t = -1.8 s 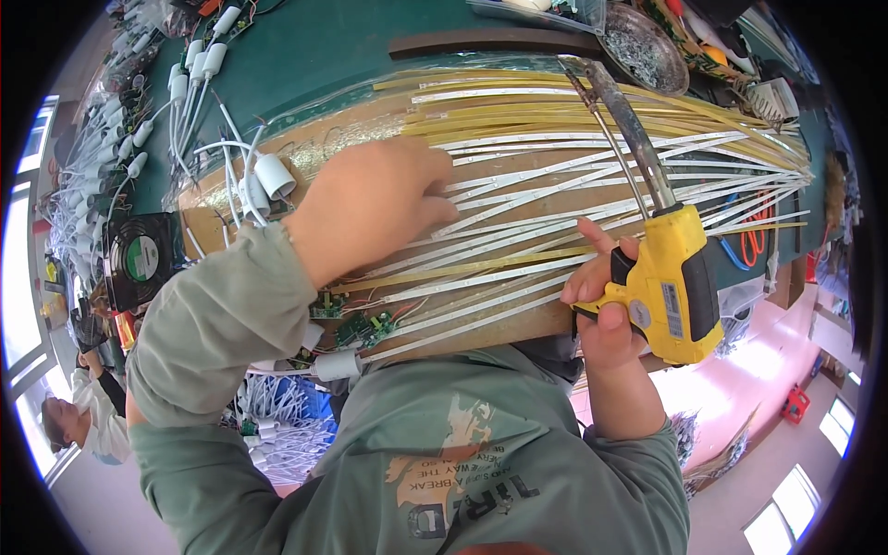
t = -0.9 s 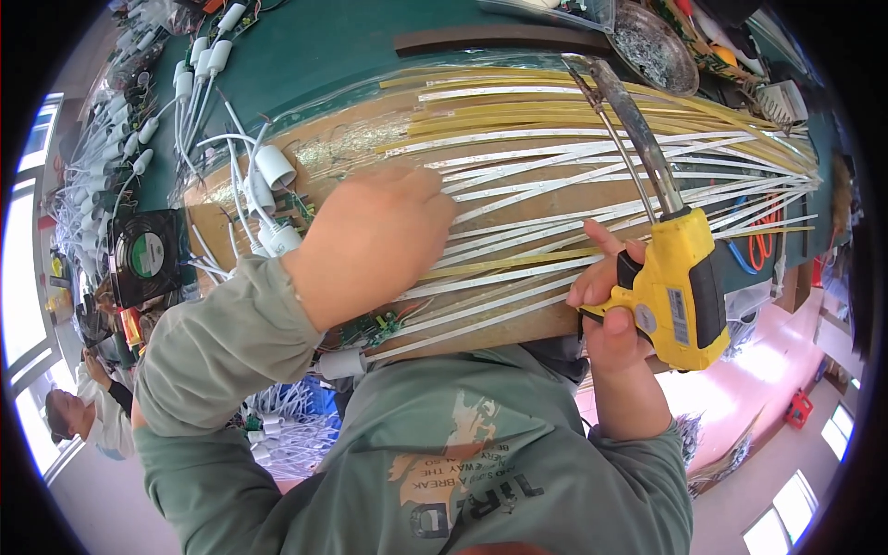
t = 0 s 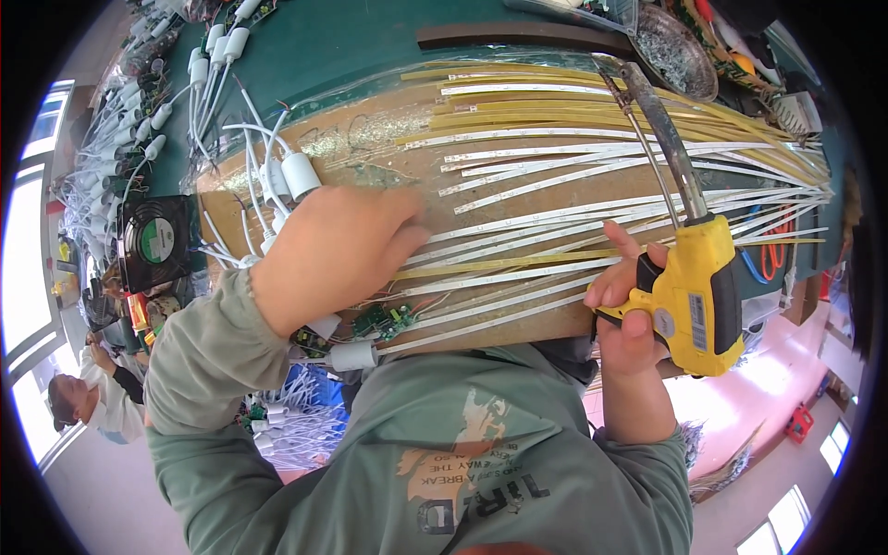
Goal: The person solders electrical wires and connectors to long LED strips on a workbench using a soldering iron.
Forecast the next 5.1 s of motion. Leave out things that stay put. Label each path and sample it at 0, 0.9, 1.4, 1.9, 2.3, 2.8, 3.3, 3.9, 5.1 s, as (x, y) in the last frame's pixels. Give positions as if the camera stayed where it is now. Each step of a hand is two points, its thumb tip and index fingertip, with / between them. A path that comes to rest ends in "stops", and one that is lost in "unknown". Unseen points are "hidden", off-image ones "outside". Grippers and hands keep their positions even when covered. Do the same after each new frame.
yellow soldering gun: (697, 266) (688, 255) (687, 259) (673, 248) (632, 267) (619, 305) (608, 304) (523, 186) (611, 309)
white connector with circuit board: (236, 43) (236, 37) (319, 133) (322, 157) (325, 179) (318, 182) (324, 177) hidden (333, 176)
left hand: (416, 237)/(408, 224) (243, 45)/(230, 40) (295, 152)/(326, 103) (399, 188)/(411, 167) (435, 218)/(434, 202) (425, 215)/(431, 204) (416, 223)/(437, 210) (456, 265)/(453, 244) (415, 233)/(440, 218)
right hand: (640, 328)/(631, 239) (638, 314)/(644, 233) (632, 311)/(641, 232) (609, 306)/(632, 225) (572, 350)/(583, 259) (578, 387)/(580, 311) (567, 381)/(572, 346) (479, 302)/(498, 212) (565, 370)/(579, 358)

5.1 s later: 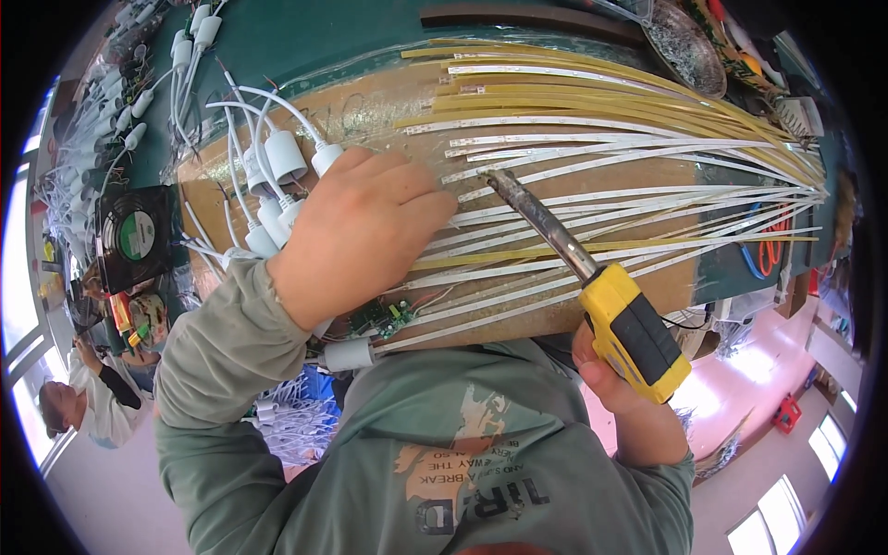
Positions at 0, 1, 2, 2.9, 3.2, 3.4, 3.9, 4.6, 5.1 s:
yellow soldering gun: (617, 302) (607, 295) (722, 266) (615, 292) stops
left hand: (416, 222)/(443, 206) (418, 224)/(445, 204) (418, 225)/(447, 207) (416, 224)/(444, 207) (418, 223)/(443, 205) (415, 224)/(441, 205) (429, 211)/(436, 199) stops
right hand: (571, 364)/(584, 352) (574, 361)/(580, 340) (674, 326)/(678, 261) (583, 360)/(590, 327) (587, 359)/(594, 333) (589, 355)/(594, 335) (587, 354)/(593, 331) (579, 356)/(586, 342) (577, 353)/(584, 337)

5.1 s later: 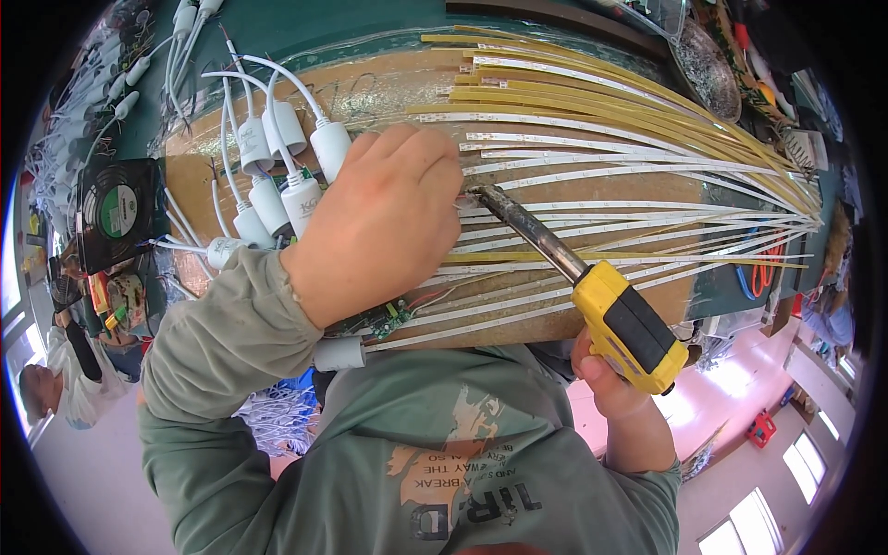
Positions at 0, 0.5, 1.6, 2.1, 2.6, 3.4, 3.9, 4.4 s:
yellow soldering gun: (610, 298) (626, 303) (632, 299) (630, 299) (628, 303) (615, 299) (629, 295) (789, 257)
right hand: (572, 362)/(579, 346) (586, 367)/(589, 324) (594, 361)/(598, 323) (592, 362)/(599, 318) (588, 365)/(592, 335) (573, 364)/(580, 332) (592, 367)/(599, 304) (741, 255)/(752, 223)

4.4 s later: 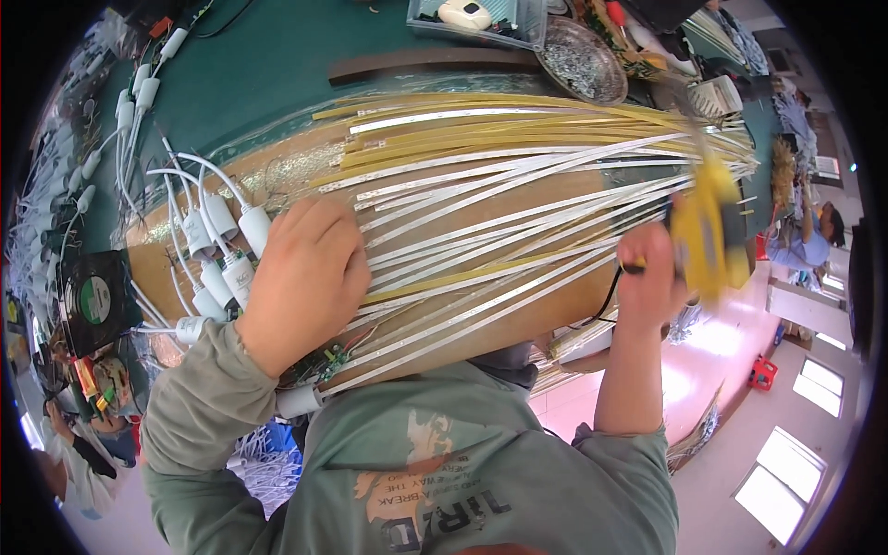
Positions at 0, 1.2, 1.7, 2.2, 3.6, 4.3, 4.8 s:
yellow soldering gun: (705, 208) (592, 255) (586, 257) (579, 258) (566, 273) (506, 307) (506, 300)
white connector with circuit board: (255, 229) (249, 224) (262, 252) (262, 252) (262, 252) hidden hidden
white connector with circuit board: (147, 93) (147, 93) (147, 93) (156, 75) (230, 226) stops
white LED strip: (541, 172) (532, 181) (521, 217) (521, 217) hidden hidden hidden
left hand: (355, 256)/(354, 249) (348, 267)/(345, 256) (203, 108)/(194, 88) (159, 91)/(155, 61) (314, 276)/(331, 257) (317, 282)/(326, 261) (317, 277)/(325, 260)
right hand: (648, 225)/(658, 191) (558, 334)/(540, 253) (554, 328)/(540, 252) (549, 329)/(535, 255) (531, 359)/(515, 275) (489, 383)/(496, 368) (489, 381)/(493, 329)

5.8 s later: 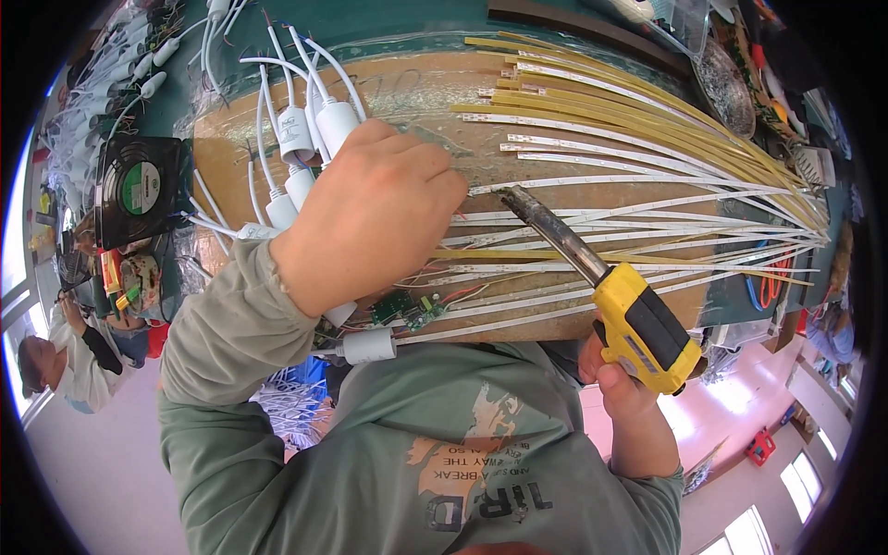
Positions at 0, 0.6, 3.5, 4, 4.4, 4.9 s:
left hand: (431, 209)/(446, 194) (429, 211)/(446, 193) (456, 193)/(455, 185) (456, 193)/(455, 185) (457, 192)/(456, 185) (430, 212)/(442, 191)
right hand: (598, 371)/(597, 316) (599, 368)/(603, 311) (594, 367)/(597, 301) stops

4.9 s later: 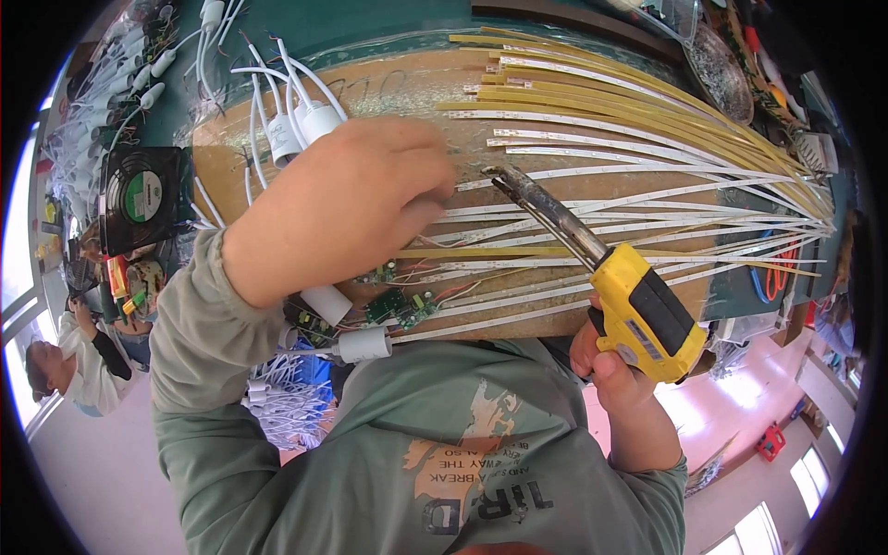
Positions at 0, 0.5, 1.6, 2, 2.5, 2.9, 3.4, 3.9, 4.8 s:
yellow soldering gun: (630, 283) (614, 291) (623, 292) (668, 287) (706, 270) (704, 272) (705, 270) (702, 275) (695, 277)
white connector with circuit board: (320, 123) (319, 131) (322, 133) (322, 131) (325, 131) (325, 129) (323, 124) (358, 131) (358, 131)
white connector with circuit board: hidden hidden hidden hidden hidden hidden outside outside (389, 77)
white LED strip: (635, 169) (635, 169) (635, 169) (635, 169) (635, 169) (635, 169) (635, 167) (654, 200) (654, 200)
left hand: (419, 212)/(430, 190) (434, 193)/(438, 182) (436, 195)/(437, 182) (437, 193)/(438, 181) (434, 193)/(436, 184) (434, 193)/(436, 184) (431, 193)/(432, 184) (399, 38)/(396, 19) (341, 96)/(389, 62)
right hand: (591, 362)/(597, 290) (575, 370)/(585, 302) (579, 370)/(589, 302) (626, 363)/(618, 283) (668, 340)/(657, 258) (665, 342)/(656, 257) (667, 339)/(657, 256) (663, 338)/(657, 259) (652, 343)/(652, 259)

